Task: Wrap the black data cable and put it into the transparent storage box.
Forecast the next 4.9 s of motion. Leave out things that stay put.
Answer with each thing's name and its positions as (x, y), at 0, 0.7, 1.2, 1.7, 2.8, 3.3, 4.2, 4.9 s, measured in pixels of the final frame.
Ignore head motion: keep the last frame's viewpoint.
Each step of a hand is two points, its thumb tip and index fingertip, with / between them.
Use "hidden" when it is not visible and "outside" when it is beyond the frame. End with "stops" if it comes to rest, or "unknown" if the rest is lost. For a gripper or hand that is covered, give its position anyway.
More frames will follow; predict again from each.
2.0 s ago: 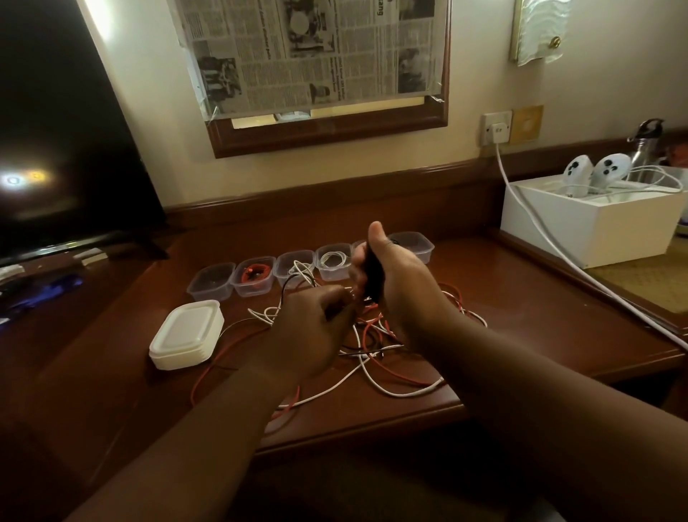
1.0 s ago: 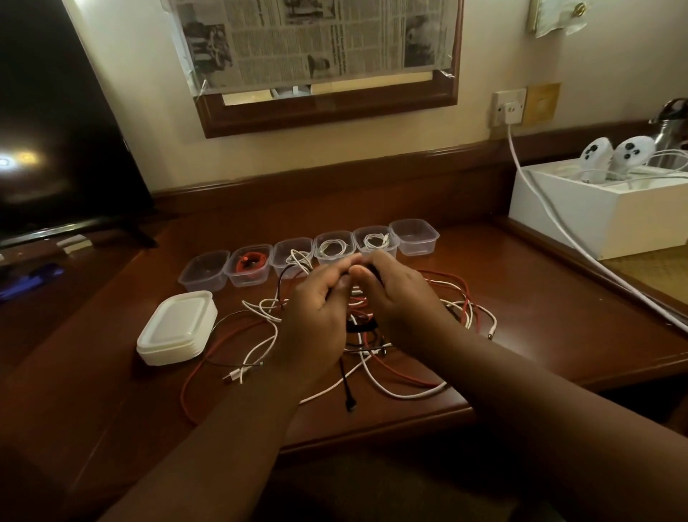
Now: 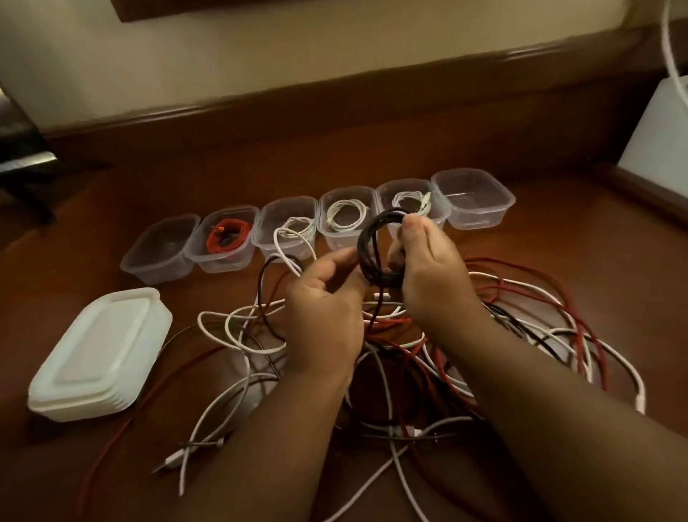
black data cable: (382, 248) (380, 256) (394, 249) (397, 240) (370, 246) (390, 233) (358, 249) (351, 260)
left hand: (368, 261)/(373, 246) (359, 266)/(367, 243) (335, 247)/(332, 284) (360, 254)/(372, 259) (349, 270)/(369, 244) (368, 273)/(373, 267) (353, 265)/(336, 247) (345, 269)/(335, 242)
right hand: (406, 215)/(387, 245) (388, 231)/(394, 244) (406, 220)/(404, 234) (421, 217)/(399, 240) (387, 234)/(383, 233) (412, 218)/(396, 226) (370, 258)/(359, 260) (368, 264)/(352, 258)

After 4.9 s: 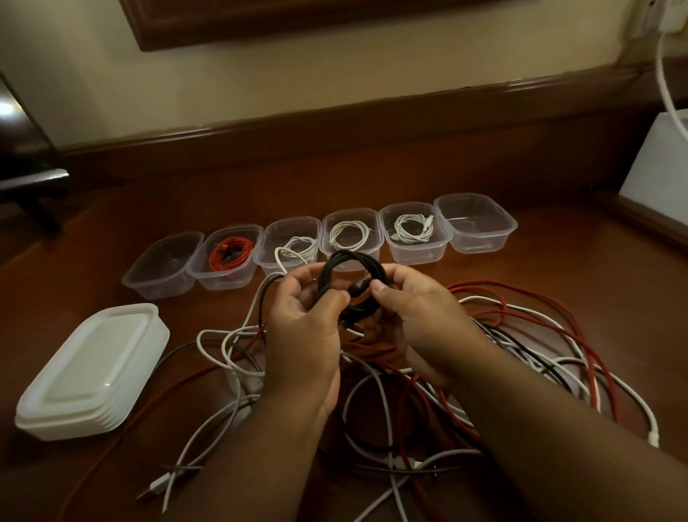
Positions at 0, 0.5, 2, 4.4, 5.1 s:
black data cable: (351, 281) (343, 279) (329, 382) (285, 251) (285, 251)
black data cable: (368, 447) (368, 447) (368, 447) (328, 319) (318, 298)
left hand: (344, 290)/(335, 262) (339, 284)/(323, 259) (250, 364)/(254, 349) (268, 286)/(270, 285) (299, 277)/(303, 289)
right hand: (368, 286)/(352, 278) (373, 280)/(361, 267) (393, 352)/(381, 356) (303, 259)/(319, 284) (304, 346)/(310, 360)

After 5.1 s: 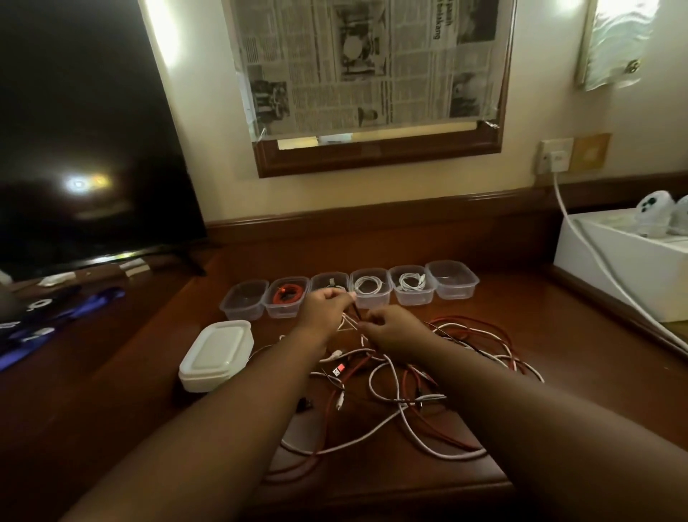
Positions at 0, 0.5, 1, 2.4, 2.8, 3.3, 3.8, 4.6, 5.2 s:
black data cable: (357, 312) (382, 235) (400, 257) (502, 230) (492, 265) (491, 267) (477, 272) (376, 326) (429, 437)
left hand: (352, 296)/(354, 302) (350, 281)/(352, 288) (342, 194)/(341, 211) (452, 286)/(462, 305) (467, 205)/(474, 213) (474, 300)/(482, 304) (436, 299)/(413, 330) (361, 279)/(336, 313) (362, 297)/(388, 284)
right hand: (356, 325)/(359, 332) (401, 234)/(383, 240) (430, 215)/(416, 228) (514, 169)/(511, 191) (468, 236)/(481, 241) (491, 231)/(485, 240) (454, 241)/(456, 244) (431, 299)/(448, 322) (351, 309)/(355, 346)

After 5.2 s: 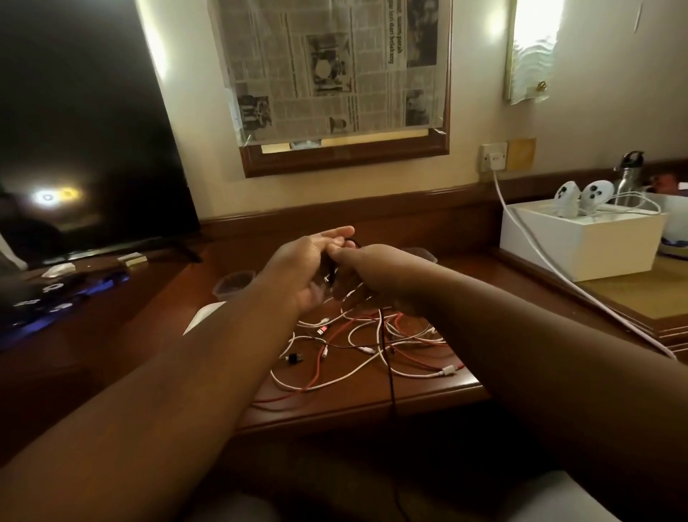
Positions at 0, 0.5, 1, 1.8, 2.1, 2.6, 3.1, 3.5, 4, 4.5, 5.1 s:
black data cable: (381, 323) (365, 323) (368, 291) (379, 287) (367, 301) (376, 289) (349, 283) (387, 254) (380, 246) (377, 293) (359, 282)
left hand: (335, 244)/(352, 234) (352, 248)/(372, 251) (355, 282)/(358, 290) (365, 284)/(372, 287) (367, 284)/(371, 288) (368, 273)/(366, 278) (367, 287)/(371, 279) (363, 271)/(377, 271) (367, 274)/(362, 269) (376, 292)/(371, 273) (364, 262)/(358, 272)
right hand: (327, 247)/(331, 280) (354, 231)/(362, 241) (366, 285)/(377, 303) (368, 261)/(384, 293) (379, 251)/(390, 263) (361, 252)/(374, 302) (352, 266)/(371, 302) (386, 218)/(392, 246) (359, 248)/(362, 266) (349, 256)/(360, 303) (357, 249)/(347, 272)

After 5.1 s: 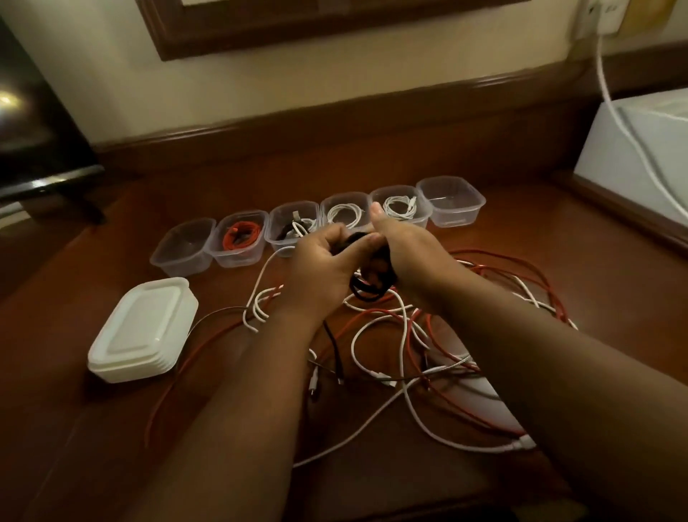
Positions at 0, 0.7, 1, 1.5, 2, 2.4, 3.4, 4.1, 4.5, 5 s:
black data cable: (370, 269) (364, 284) (367, 280) (367, 277) (358, 276) (359, 282) (392, 261) (384, 262) (386, 251) (401, 239)
left hand: (380, 236)/(367, 247) (366, 240)/(360, 269) (355, 236)/(362, 281) (357, 229)/(359, 268) (342, 230)/(347, 282) (345, 236)/(354, 289) (354, 246)/(366, 243) (386, 272)/(381, 243) (364, 261)/(379, 230) (360, 253)/(376, 252)
right hand: (365, 205)/(346, 250) (366, 276)/(349, 265) (361, 275)/(347, 249) (361, 271)/(356, 250) (370, 267)/(371, 260) (370, 280)/(356, 256) (397, 237)/(381, 229) (383, 240)/(373, 235) (383, 245)/(377, 228) (414, 216)/(401, 207)

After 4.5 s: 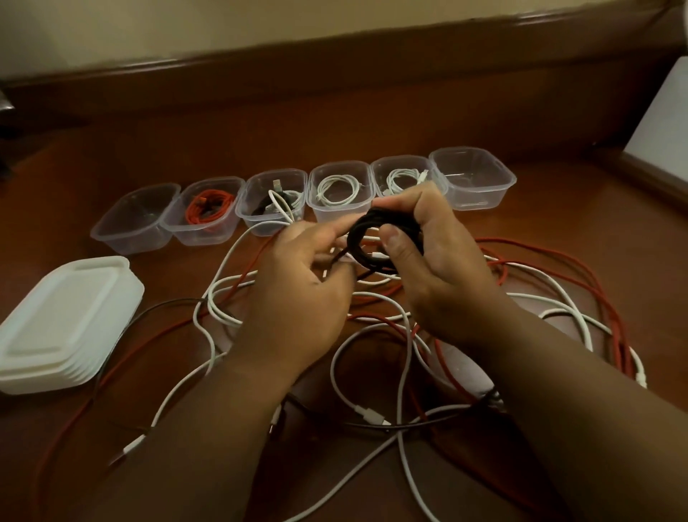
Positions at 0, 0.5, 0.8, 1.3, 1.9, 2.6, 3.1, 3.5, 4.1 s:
black data cable: (384, 240) (407, 222) (400, 226) (387, 230) (371, 236) (368, 247) (390, 232) (390, 218) (372, 223)
left hand: (352, 251)/(375, 207) (346, 240)/(369, 240) (355, 237)/(367, 242) (357, 246)/(372, 241) (354, 242)/(348, 226) (352, 266)/(340, 211) (353, 242)/(362, 259) (345, 237)/(355, 262) (351, 245)/(346, 234)
right hand: (379, 230)/(372, 204) (428, 191)/(410, 177) (426, 190)/(408, 181) (406, 203)/(390, 187) (381, 223)/(369, 211) (382, 239)/(369, 246) (402, 205)/(388, 224) (409, 212)/(404, 227) (385, 218)/(365, 241)

